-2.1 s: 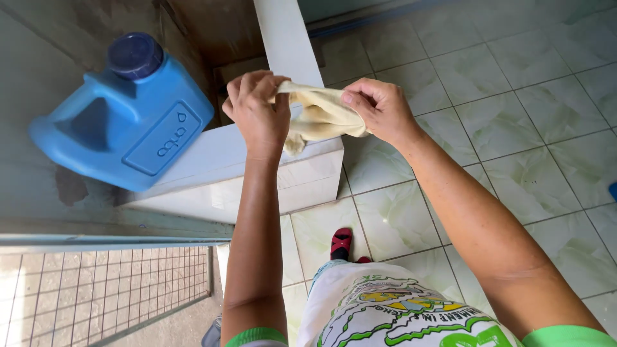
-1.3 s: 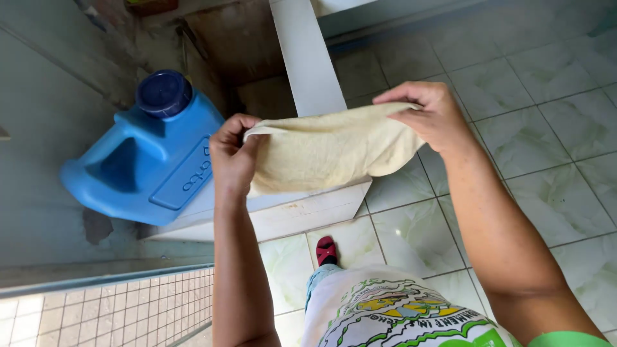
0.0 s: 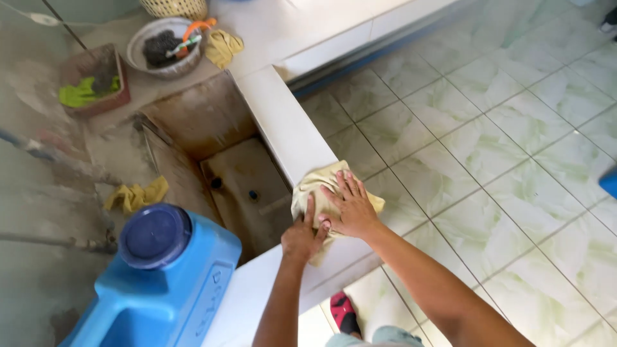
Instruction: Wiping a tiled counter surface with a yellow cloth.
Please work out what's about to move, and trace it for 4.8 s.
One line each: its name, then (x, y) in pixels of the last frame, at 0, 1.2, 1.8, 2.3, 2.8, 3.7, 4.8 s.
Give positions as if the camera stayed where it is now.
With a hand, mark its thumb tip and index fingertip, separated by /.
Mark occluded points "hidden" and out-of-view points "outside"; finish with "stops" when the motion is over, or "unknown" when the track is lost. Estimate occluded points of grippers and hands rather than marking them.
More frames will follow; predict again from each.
pale yellow cloth: (326, 196) (316, 278) (304, 248) (307, 305) (297, 300) (279, 277) (391, 323)
left hand: (329, 223)/(309, 196) (322, 307)/(302, 288) (301, 271)/(284, 251) outside/(301, 332) (315, 331)/(293, 310) (284, 297)/(271, 272) (359, 315)/(341, 289)
right hand: (321, 218)/(322, 186) (330, 309)/(315, 287) (304, 278)/(297, 253) (323, 339)/(316, 313) (314, 333)/(304, 306) (292, 303)/(285, 273) (413, 295)/(409, 275)

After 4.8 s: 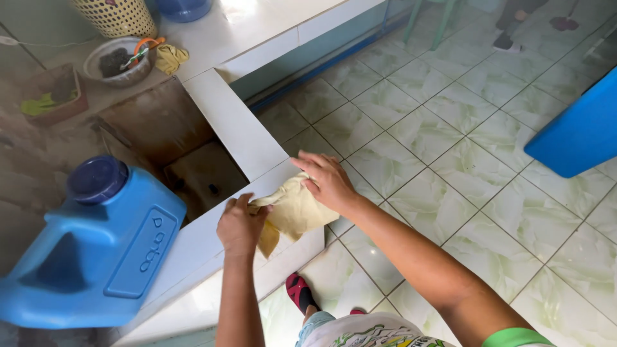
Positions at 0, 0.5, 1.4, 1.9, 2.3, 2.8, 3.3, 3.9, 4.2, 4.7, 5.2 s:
pale yellow cloth: (294, 208) (265, 184) (251, 135) (273, 162) (293, 194) (290, 208) (270, 175) (253, 133) (256, 141) (279, 185) (311, 205)
left hand: (272, 210)/(257, 194) (278, 220)/(266, 198) (264, 150)/(260, 136) (275, 178)/(275, 175) (301, 212)/(299, 207) (304, 230)/(289, 214) (283, 196)/(273, 180) (268, 145)/(260, 134) (263, 158)/(265, 150) (280, 199)/(282, 195) (302, 210)/(291, 207)
right hand: (305, 181)/(293, 158) (276, 219)/(272, 192) (265, 143)/(262, 130) (293, 178)/(290, 166) (321, 215)/(314, 201) (306, 226)/(301, 208) (280, 188)/(277, 172) (269, 137)/(262, 127) (281, 147)/(270, 138) (304, 196)/(296, 190) (330, 186)/(318, 182)

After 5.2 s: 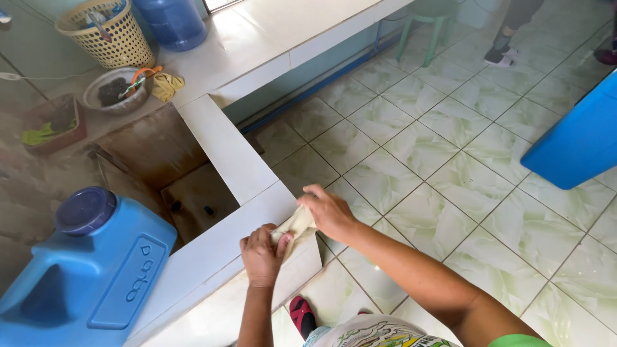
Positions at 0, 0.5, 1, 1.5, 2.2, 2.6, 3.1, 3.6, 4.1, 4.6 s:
pale yellow cloth: (294, 227) (272, 210) (256, 222) (251, 212) (264, 218) (265, 244) (261, 222) (262, 196) (239, 153) (234, 146)
left hand: (286, 233)/(274, 229) (226, 229)/(224, 221) (263, 253)/(253, 219) (249, 232)/(250, 210) (256, 250)/(254, 230) (230, 248)/(236, 246) (238, 231)/(198, 224) (271, 214)/(257, 200) (247, 166)/(236, 155) (243, 157)/(232, 151)
right hand: (312, 207)/(300, 204) (308, 176)/(294, 167) (260, 233)/(256, 211) (255, 219)/(251, 200) (273, 238)/(264, 221) (315, 230)/(305, 220) (290, 213)/(282, 191) (282, 216)/(266, 202) (254, 166)/(241, 155) (252, 155)/(247, 152)

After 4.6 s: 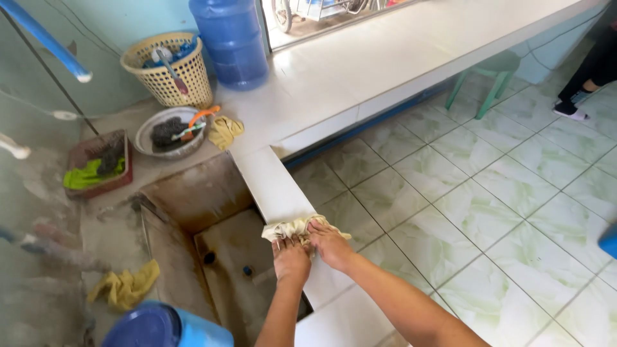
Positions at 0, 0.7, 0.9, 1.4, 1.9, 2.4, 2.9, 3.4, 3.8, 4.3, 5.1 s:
pale yellow cloth: (297, 229) outside outside outside (316, 277) (283, 212) (279, 200) (307, 261) (335, 320) outside (348, 331)
left hand: (308, 246)/(293, 234) outside outside outside (323, 297)/(307, 278) (296, 228)/(281, 215) (287, 211)/(273, 203) (312, 287)/(296, 272) outside/(323, 329) outside outside/(343, 333)
right hand: (318, 243)/(312, 239) outside outside outside (335, 302)/(320, 282) (301, 230)/(289, 215) (299, 211)/(284, 203) (323, 276)/(314, 275) (353, 346)/(337, 341) outside outside/(363, 341)

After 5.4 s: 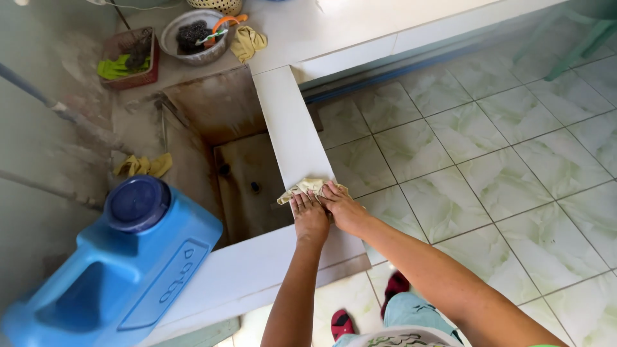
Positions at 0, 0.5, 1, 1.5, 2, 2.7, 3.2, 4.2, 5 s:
pale yellow cloth: (310, 189) (292, 153) (280, 133) (271, 94) (296, 65) (344, 19) (345, 4) outside (365, 8)
left hand: (326, 210)/(308, 191) (308, 168)/(290, 157) (298, 145)/(280, 136) (286, 106)/(273, 97) (306, 74)/(295, 66) (348, 26)/(342, 22) (348, 14)/(340, 7) outside (364, 21)/(364, 11)
right hand: (334, 213)/(320, 196) (317, 163)/(301, 156) (308, 138)/(292, 131) (297, 95)/(283, 91) (310, 65)/(305, 63) (356, 32)/(350, 22) (359, 15)/(349, 9) outside (373, 12)/(367, 4)

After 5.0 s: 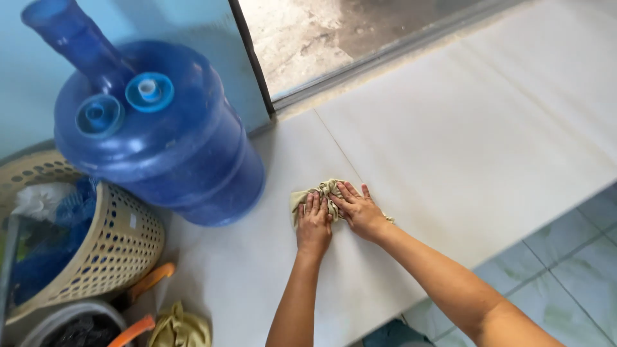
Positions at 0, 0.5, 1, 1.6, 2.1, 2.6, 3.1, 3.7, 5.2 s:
pale yellow cloth: (326, 198) (302, 127) (311, 190) (332, 309) (304, 229) (297, 145) (302, 128) (327, 217) (329, 119)
left hand: (329, 215)/(325, 197) (308, 142)/(303, 127) (303, 208)/(310, 199) (337, 346)/(331, 319) (311, 249)/(304, 228) (308, 156)/(294, 144) (315, 138)/(300, 124) (336, 243)/(327, 232) (337, 131)/(330, 118)
right hand: (342, 210)/(329, 194) (317, 139)/(308, 124) (344, 204)/(327, 199) (358, 332)/(347, 312) (323, 243)/(311, 227) (312, 153)/(303, 142) (318, 136)/(309, 127) (363, 229)/(343, 224) (344, 126)/(333, 113)

